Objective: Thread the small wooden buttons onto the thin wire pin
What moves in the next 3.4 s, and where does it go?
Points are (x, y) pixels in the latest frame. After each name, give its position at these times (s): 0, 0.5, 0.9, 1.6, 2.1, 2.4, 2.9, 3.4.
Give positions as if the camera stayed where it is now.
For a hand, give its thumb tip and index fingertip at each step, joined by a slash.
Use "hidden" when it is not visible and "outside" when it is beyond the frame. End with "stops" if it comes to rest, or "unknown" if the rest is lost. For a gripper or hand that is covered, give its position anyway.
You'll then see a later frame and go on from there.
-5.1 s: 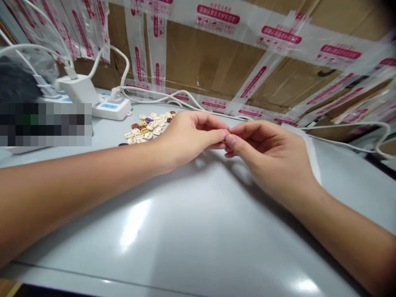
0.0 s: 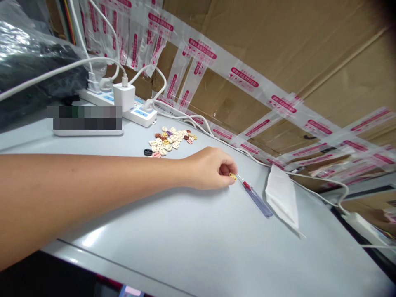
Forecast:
small yellow wooden button: (233, 177) (234, 175) (235, 169) (238, 164) (242, 164) (258, 181) (278, 204) (271, 206)
left hand: (232, 183)/(235, 180) (232, 182)/(236, 179) (235, 176)/(237, 174) (237, 167)/(242, 171) (241, 167)/(249, 168) (242, 168)/(245, 173) (227, 166)/(227, 169) (225, 171)/(224, 176)

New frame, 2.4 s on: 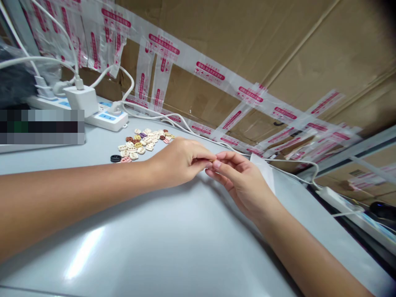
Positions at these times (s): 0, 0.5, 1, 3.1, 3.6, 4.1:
seam ripper with translucent purple handle: (229, 190) (229, 190) (229, 190) (222, 184) (212, 171) (205, 167)
small yellow wooden button: (230, 174) (254, 192) (248, 195) hidden hidden hidden
left hand: (211, 164)/(216, 168) (198, 164)/(199, 167) (196, 169)/(196, 174) (172, 123)/(173, 125) unknown
right hand: (213, 160)/(217, 158) (257, 197)/(259, 198) (253, 198)/(248, 198) (221, 173)/(236, 180) (218, 177)/(221, 183) (208, 171)/(212, 174)

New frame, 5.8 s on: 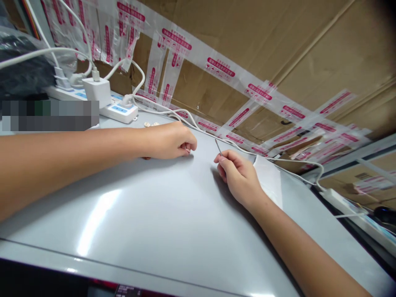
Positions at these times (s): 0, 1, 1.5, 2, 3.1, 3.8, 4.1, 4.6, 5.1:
seam ripper with translucent purple handle: (220, 152) (211, 158) (216, 163) (214, 161) (213, 164) (220, 161) (226, 163) (227, 164) (229, 165)
thin wire pin with pink button: hidden (202, 146) (203, 150) (206, 154) (207, 155) (209, 157) (210, 158) stops
left hand: (189, 153)/(192, 153) (205, 147)/(203, 147) (203, 152)/(203, 150) (204, 153)/(205, 153) (204, 156)/(207, 157) (205, 160)/(210, 159) (205, 162)/(212, 160) (206, 162)/(209, 165) (207, 162)/(206, 165)
right hand: (219, 158)/(217, 165) (213, 163)/(207, 168) (212, 165)/(205, 160) (213, 165)/(203, 162) (209, 166)/(203, 157) (208, 160)/(208, 166) (210, 159)/(212, 168) stops

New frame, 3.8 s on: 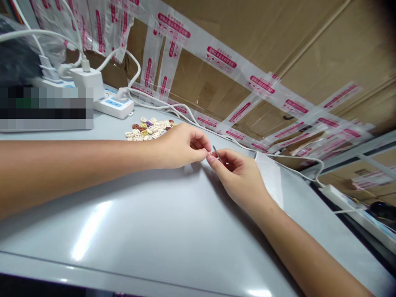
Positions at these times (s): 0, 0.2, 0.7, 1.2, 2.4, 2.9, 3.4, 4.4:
seam ripper with translucent purple handle: (220, 158) (227, 160) (227, 161) (229, 162) (219, 181) stops
left hand: (204, 157)/(210, 156) (204, 159)/(211, 157) (205, 159)/(208, 162) (206, 159)/(205, 162) (207, 158)/(204, 158) stops

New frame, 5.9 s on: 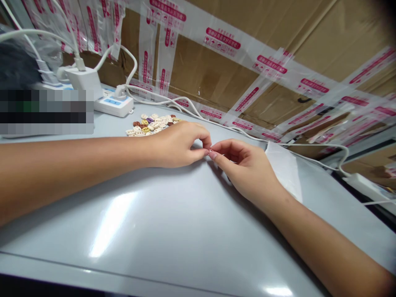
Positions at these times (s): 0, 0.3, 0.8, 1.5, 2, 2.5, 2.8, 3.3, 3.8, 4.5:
thin wire pin with pink button: (209, 151) (211, 149) (212, 147) (212, 148) (211, 149) (220, 143) (228, 138) (225, 139) (228, 138) (277, 117)
left hand: (206, 152)/(209, 153) (208, 151)/(208, 153) (207, 147)/(208, 150) (208, 148)/(208, 151) (209, 151)/(210, 152) (211, 135)/(214, 120) (208, 112)/(214, 98) (199, 149)/(195, 141) (210, 164)/(211, 143) (238, 142)/(233, 131)
right hand: (208, 153)/(209, 155) (209, 152)/(210, 154) (211, 150)/(213, 152) (210, 151)/(213, 152) (208, 151)/(212, 154) (219, 144)/(224, 145) (228, 139)/(233, 140) (224, 140)/(229, 142) (227, 139)/(233, 141) (277, 116)/(281, 118)

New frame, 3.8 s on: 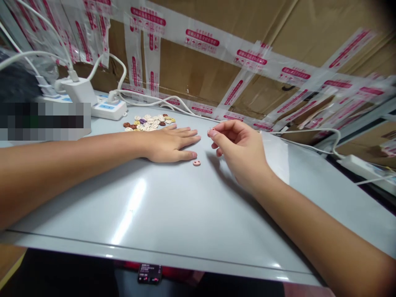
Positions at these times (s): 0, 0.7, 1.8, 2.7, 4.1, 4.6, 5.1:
small pink wooden button: (197, 163) (197, 163) hidden (202, 125) (198, 129) (200, 130) (205, 129)
thin wire pin with pink button: (210, 131) (251, 108) (243, 109) (203, 139) stops
left hand: (198, 156)/(201, 138) (227, 135)/(223, 125) (204, 165)/(203, 168) (203, 132)/(206, 127) (200, 134)/(204, 127) (204, 135)/(205, 129) (210, 131)/(208, 131)
right hand: (209, 132)/(215, 133) (250, 107)/(255, 109) (243, 111)/(250, 113) (201, 139)/(209, 140) stops

